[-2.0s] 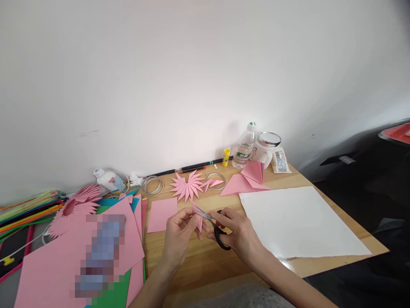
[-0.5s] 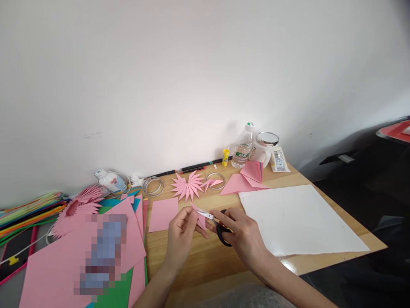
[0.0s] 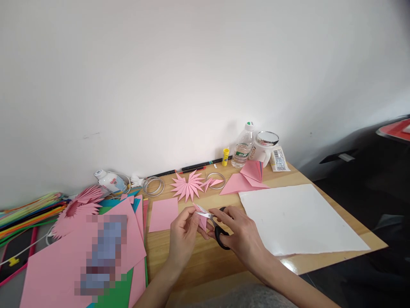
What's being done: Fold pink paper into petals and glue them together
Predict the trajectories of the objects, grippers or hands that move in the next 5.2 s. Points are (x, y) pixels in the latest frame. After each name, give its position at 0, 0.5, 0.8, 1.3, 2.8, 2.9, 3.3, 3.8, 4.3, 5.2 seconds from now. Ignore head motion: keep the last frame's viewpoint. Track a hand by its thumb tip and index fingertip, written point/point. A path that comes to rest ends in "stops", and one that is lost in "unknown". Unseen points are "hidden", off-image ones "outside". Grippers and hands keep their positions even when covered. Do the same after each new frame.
black-handled scissors: (215, 222) (216, 222) (216, 221) (216, 221) (213, 224) (213, 224) (214, 224) (215, 223) (215, 223) (253, 201)
folded pink paper petal: (202, 219) (203, 218) (203, 218) (203, 219) (202, 223) (202, 223) (202, 223) (203, 223) (204, 222) (192, 217)
left hand: (202, 213)/(204, 216) (203, 211)/(206, 216) (202, 211)/(206, 218) (203, 212)/(205, 221) (199, 214)/(201, 220) (199, 214)/(201, 221) (200, 214)/(202, 222) (201, 214)/(202, 223) (201, 213)/(203, 224) (195, 212)/(192, 215)
right hand: (220, 226)/(209, 213) (227, 225)/(210, 213) (230, 227)/(211, 212) (229, 225)/(212, 215) (226, 228)/(209, 214) (227, 228)/(209, 214) (226, 229)/(209, 215) (226, 228)/(210, 215) (226, 228)/(209, 215) (243, 205)/(240, 204)

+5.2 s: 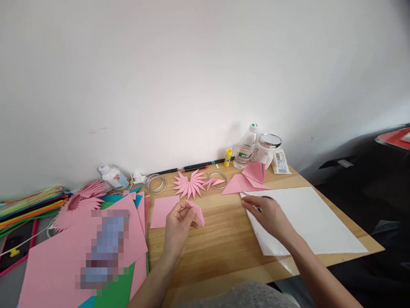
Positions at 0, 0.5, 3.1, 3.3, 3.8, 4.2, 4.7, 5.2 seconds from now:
small pink paper sheet: (164, 211) (164, 211) (198, 221) (209, 222) (206, 222) (206, 219) (206, 218) (205, 215)
left hand: (199, 207)/(195, 211) (200, 219)/(199, 228) (197, 236)/(205, 229) (204, 238)/(213, 234) (201, 231)/(204, 229) (193, 224)/(193, 216) (202, 240)/(211, 227) (203, 240)/(211, 227)
right hand: (245, 204)/(241, 203) (201, 226)/(204, 236) (224, 285)/(223, 279) (220, 246)/(215, 244) (216, 229)/(216, 233) (216, 221)/(218, 223) (215, 218)/(215, 218) (215, 216)/(212, 211)

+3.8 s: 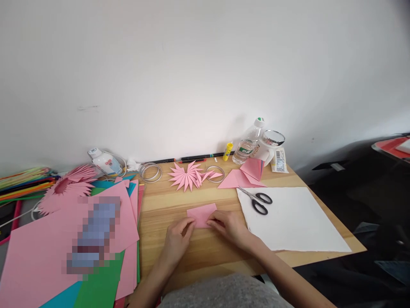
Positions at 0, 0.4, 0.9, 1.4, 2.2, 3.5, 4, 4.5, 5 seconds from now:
left hand: (194, 223)/(198, 222) (187, 217)/(188, 209) (194, 232)/(205, 220) (195, 232)/(204, 220) (195, 232)/(204, 220) (196, 227)/(202, 217) (198, 225)/(204, 219) (198, 230)/(206, 221) (198, 240)/(206, 227)
right hand: (209, 223)/(209, 226) (210, 215)/(212, 217) (209, 211)/(209, 211) (209, 209)/(206, 204) (208, 207)/(206, 205) unknown

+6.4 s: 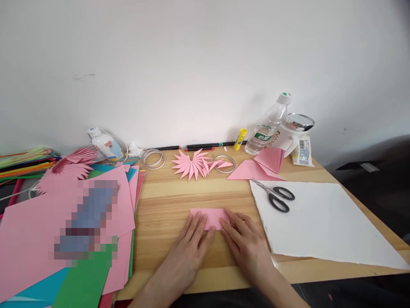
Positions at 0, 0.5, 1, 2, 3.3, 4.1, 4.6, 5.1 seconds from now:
left hand: (195, 247)/(216, 230) (194, 253)/(218, 234) (191, 259)/(218, 239) (194, 259)/(218, 239) (192, 261)/(218, 239) (188, 255)/(217, 237) (186, 252)/(217, 238) (191, 248)/(215, 234)
right hand: (228, 229)/(220, 221) (226, 231)/(220, 222) (224, 232)/(210, 220) (219, 227)/(205, 219) (219, 214)/(214, 219) (234, 235)/(222, 225) (239, 248)/(226, 232) (241, 247)/(224, 232)

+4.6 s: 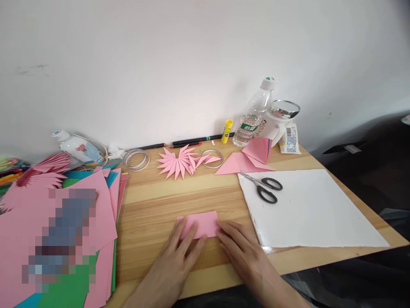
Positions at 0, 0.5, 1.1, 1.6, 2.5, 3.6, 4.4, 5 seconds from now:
small pink paper sheet: (198, 225) (198, 225) (199, 226) (198, 223) (197, 223) (189, 203) (195, 190) (195, 190)
left hand: (174, 258)/(205, 239) (179, 253)/(203, 235) (195, 262)/(203, 236) (201, 253)/(204, 231) (206, 265)/(202, 231) (188, 199)/(192, 195) (186, 187)/(188, 181) (185, 187)/(187, 182)
right hand: (227, 249)/(213, 234) (228, 249)/(211, 234) (223, 238)/(217, 227) (225, 230)/(220, 228) (215, 215)/(220, 214) (196, 204)/(200, 197) (206, 183)/(209, 187) (208, 181)/(208, 186)

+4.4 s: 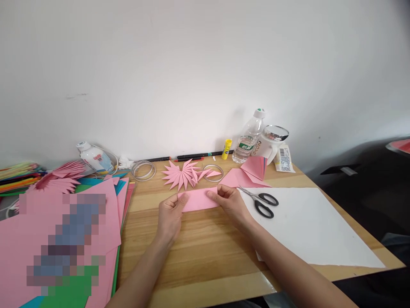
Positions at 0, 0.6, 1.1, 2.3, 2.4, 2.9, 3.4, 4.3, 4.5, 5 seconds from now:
left hand: (191, 195)/(193, 190) (190, 195)/(192, 192) (188, 197)/(190, 191) (188, 199)/(189, 192) (188, 199)/(189, 192) (188, 199)/(189, 192) (188, 198)/(187, 194) (188, 200)/(186, 199) (189, 202)/(186, 200) (188, 204)/(184, 203)

